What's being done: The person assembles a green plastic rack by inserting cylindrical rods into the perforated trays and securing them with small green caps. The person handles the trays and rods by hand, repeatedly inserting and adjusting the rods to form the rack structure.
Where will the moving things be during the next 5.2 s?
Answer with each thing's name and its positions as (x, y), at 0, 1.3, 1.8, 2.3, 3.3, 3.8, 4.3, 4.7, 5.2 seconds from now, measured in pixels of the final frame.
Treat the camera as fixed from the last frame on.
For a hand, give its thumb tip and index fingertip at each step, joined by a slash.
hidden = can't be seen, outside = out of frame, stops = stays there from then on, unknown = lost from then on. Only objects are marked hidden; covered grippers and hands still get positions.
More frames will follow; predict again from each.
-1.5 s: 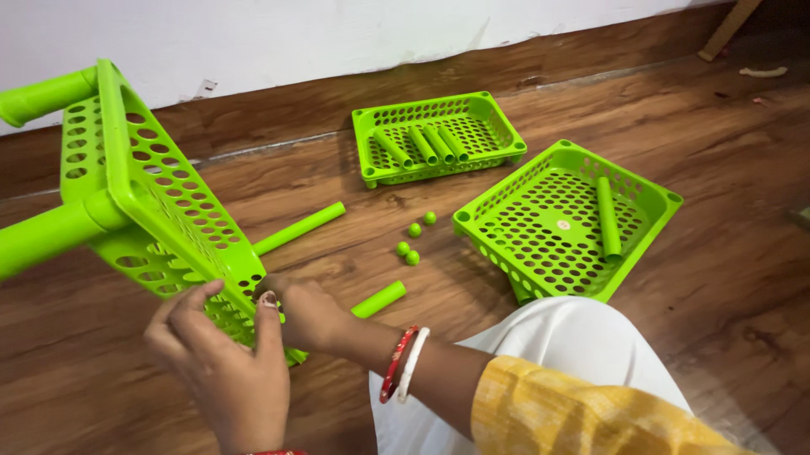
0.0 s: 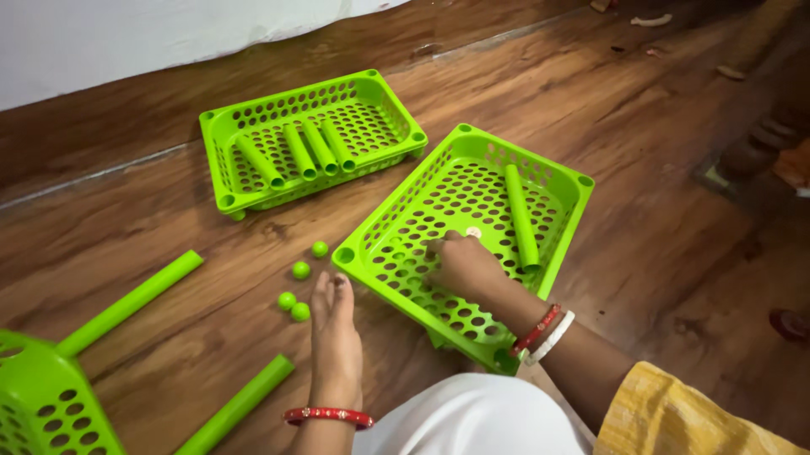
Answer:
green perforated rack tray with legs: (44, 404) (44, 404) (44, 404) (44, 404) outside outside outside outside outside
green perforated tray with white sticker: (468, 240) (467, 212) (467, 214) (468, 230) hidden hidden hidden hidden hidden
long green plastic rod: hidden hidden (375, 289) (288, 327) outside outside outside outside outside
left hand: (341, 281)/(326, 270) (443, 295)/(422, 262) (391, 312)/(375, 292) (278, 314)/(248, 306) outside outside outside outside outside
right hand: (428, 280)/(431, 254) (393, 259)/(392, 238) (388, 267)/(390, 247) (313, 289)/(322, 268) unknown

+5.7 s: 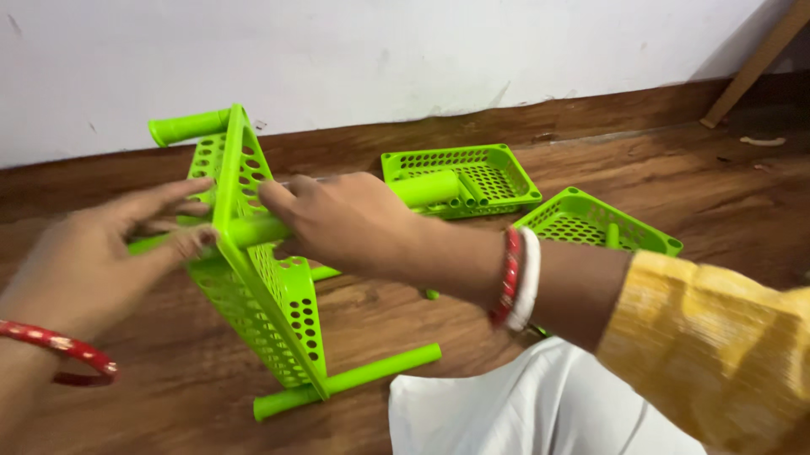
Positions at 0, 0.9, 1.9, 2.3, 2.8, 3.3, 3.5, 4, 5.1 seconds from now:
long green plastic rod: (347, 210) (346, 215) (342, 216) (331, 223) (335, 223) (339, 213) (333, 218) (340, 207) (334, 217)
left hand: (213, 235)/(211, 180) (211, 171)/(170, 206) unknown
right hand: (282, 258)/(280, 199) (267, 255)/(273, 205) (258, 261)/(274, 223) (241, 231)/(289, 242) (246, 228)/(282, 238) (256, 256)/(272, 212) (240, 246)/(273, 238) (245, 255)/(241, 198) (234, 227)/(276, 253)

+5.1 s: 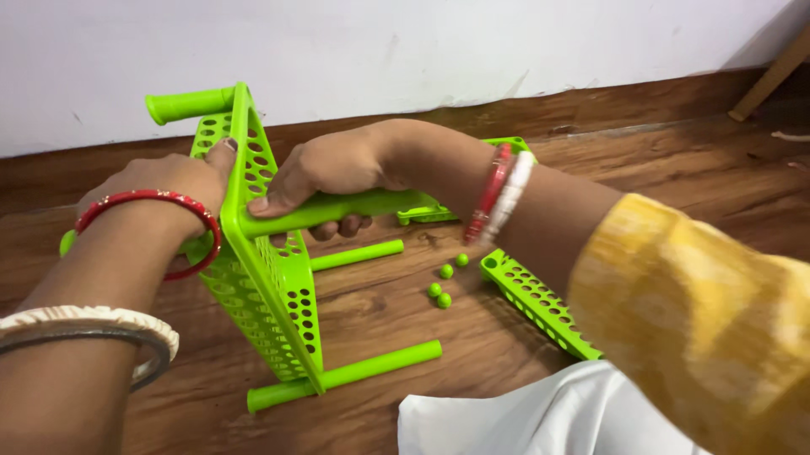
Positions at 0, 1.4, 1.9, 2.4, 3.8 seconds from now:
green perforated rack tray with legs: (253, 246) (266, 235) (261, 235) (259, 237) (253, 239)
long green plastic rod: (348, 205) (357, 186) (353, 186) (348, 179) (345, 179)
left hand: (220, 143)/(182, 184) (289, 254)/(236, 170) (271, 228)/(230, 173) (266, 215)/(219, 171) (264, 231)/(220, 169)
right hand: (248, 213)/(289, 241) (306, 210)/(294, 180) (302, 237)/(308, 221) (293, 192)/(278, 174) (244, 209)/(280, 184)

